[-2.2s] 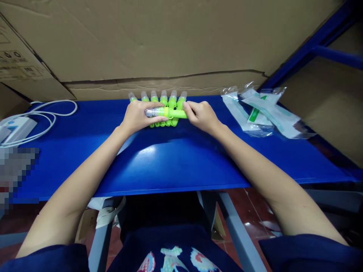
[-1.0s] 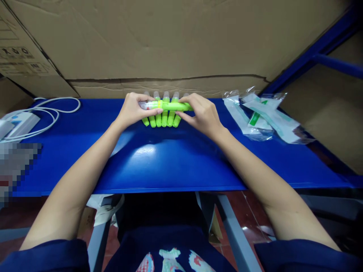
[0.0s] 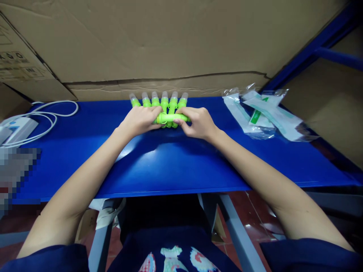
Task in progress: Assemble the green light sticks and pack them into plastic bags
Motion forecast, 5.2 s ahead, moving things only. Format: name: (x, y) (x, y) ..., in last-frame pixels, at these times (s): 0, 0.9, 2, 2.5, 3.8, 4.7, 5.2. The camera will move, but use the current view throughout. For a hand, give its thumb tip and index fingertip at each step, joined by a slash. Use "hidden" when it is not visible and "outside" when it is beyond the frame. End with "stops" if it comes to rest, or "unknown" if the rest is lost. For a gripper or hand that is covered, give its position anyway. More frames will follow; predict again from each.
green light stick with clear cap: (166, 118) (161, 119) (160, 117) (168, 121) (169, 116) (174, 115) (173, 109)
left hand: (164, 126)/(158, 116) (159, 127)/(158, 117) (156, 126)/(152, 120) (160, 126)/(158, 118) (152, 121)/(153, 112) (155, 119)/(158, 113) (154, 112)/(157, 94)
right hand: (173, 120)/(174, 118) (171, 121)/(168, 115) (169, 123)/(171, 114) (173, 125)/(179, 126) (176, 120)/(182, 122) (178, 115)/(180, 115) (179, 113)/(176, 109)

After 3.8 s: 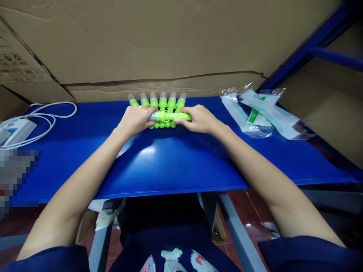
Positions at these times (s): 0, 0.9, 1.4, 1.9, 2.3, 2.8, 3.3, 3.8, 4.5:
green light stick with clear cap: (168, 116) (173, 115) (171, 110) (198, 108) (194, 114) (192, 114) (188, 110) stops
green light stick with clear cap: (134, 103) (134, 103) (134, 103) (138, 111) (137, 111) (137, 111) (135, 104) stops
left hand: (151, 121)/(152, 113) (154, 120)/(156, 113) (152, 112)/(155, 94) (142, 109)/(133, 101) (141, 112)/(138, 102) (142, 112)/(138, 102) (157, 121)/(156, 105) (158, 128)/(159, 112) (158, 128)/(160, 114)
right hand: (175, 120)/(180, 121) (176, 115)/(179, 115) (177, 113)/(174, 109) (194, 99)/(195, 106) (191, 110)/(194, 115) (188, 110)/(194, 119) (191, 109)/(189, 108) (182, 114)/(185, 105) (186, 117)/(185, 103)

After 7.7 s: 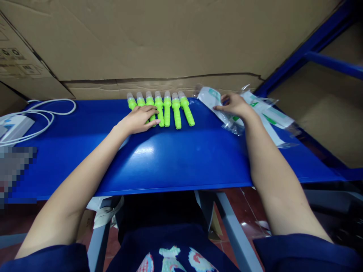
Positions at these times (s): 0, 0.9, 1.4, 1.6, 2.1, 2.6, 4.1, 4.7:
clear plastic bag with white-green card: hidden (188, 89) (168, 111) (167, 115) (162, 115) (162, 112) (160, 115) (158, 102)
left hand: (158, 121)/(158, 114) (177, 119)/(179, 115) (168, 114)/(166, 107) (169, 110)/(165, 105) (169, 104)/(162, 102) (162, 112)/(161, 106) (167, 114)/(163, 110) (163, 118)/(154, 96)

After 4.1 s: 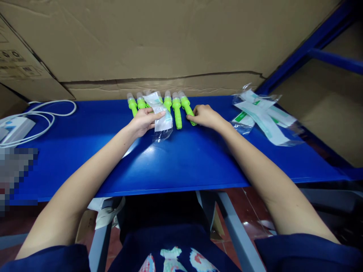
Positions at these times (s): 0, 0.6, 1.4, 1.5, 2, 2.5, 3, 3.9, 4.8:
green light stick with clear cap: (187, 108) (188, 109) (191, 108) (192, 103) (176, 114) (175, 118) (168, 113) (157, 108) (157, 104)
clear plastic bag with white-green card: (161, 116) (158, 103) (146, 101) (141, 99) (125, 91) (128, 94) (134, 94) (133, 91) (153, 101)
left hand: (167, 114)/(164, 110) (163, 118)/(155, 96) (158, 107)/(141, 93) (155, 104)/(138, 92) (139, 93)/(117, 87) (137, 93)/(122, 90) (145, 92)/(132, 91) (156, 93)/(149, 96) (172, 109)/(165, 106)
right hand: (188, 117)/(192, 119) (187, 117)/(193, 119) (192, 114)/(196, 118) (193, 112)/(197, 115) (186, 124)/(190, 123) (185, 127)/(189, 126) (181, 128)/(183, 123) (168, 126)/(176, 116) (166, 130)/(162, 105)

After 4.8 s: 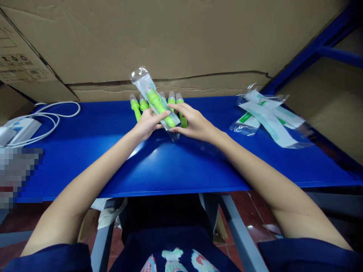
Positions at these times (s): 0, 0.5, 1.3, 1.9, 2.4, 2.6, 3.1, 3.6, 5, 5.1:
green light stick with clear cap: (159, 105) (161, 109) (159, 108) (162, 108) (163, 108) (166, 108) (168, 110) (168, 110) (196, 104) (206, 104)
clear plastic bag with white-green card: (155, 102) (161, 110) (158, 108) (161, 107) (162, 106) (164, 106) (166, 104) (166, 106) (196, 102) (207, 104)
left hand: (174, 110)/(168, 107) (173, 112)/(167, 107) (174, 117)/(164, 109) (175, 118)/(167, 107) (174, 126)/(165, 106) (174, 127)/(165, 104) (175, 131)/(166, 104) (175, 134)/(168, 106) (178, 115)/(166, 101) (175, 110)/(164, 100)
right hand: (169, 131)/(165, 106) (171, 133)/(164, 108) (176, 134)/(172, 126) (170, 125)/(175, 123) (174, 123)/(179, 117) (173, 126)/(178, 126) (177, 130)/(174, 132) (177, 131)/(175, 130) (186, 103)/(192, 109) (198, 104)/(204, 109)

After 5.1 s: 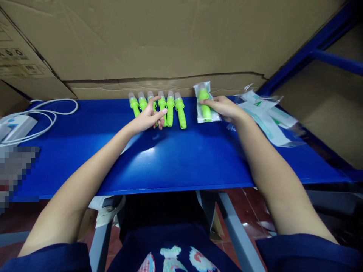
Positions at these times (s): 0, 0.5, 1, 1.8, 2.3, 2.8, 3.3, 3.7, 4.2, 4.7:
clear plastic bag with white-green card: (266, 122) (266, 122) (266, 122) (248, 112) hidden (177, 118) (162, 129) (161, 109) (158, 97) (157, 107)
left hand: (174, 109)/(163, 99) (173, 110)/(167, 102) (170, 110)/(166, 103) (168, 110)/(167, 104) (169, 110)/(173, 113) (174, 112)/(173, 109) (167, 120)/(169, 117) (144, 84)/(158, 99) (166, 109)/(167, 105) (164, 110)/(161, 108)
right hand: (196, 104)/(202, 108) (204, 103)/(213, 111) (257, 104)/(274, 99) unknown

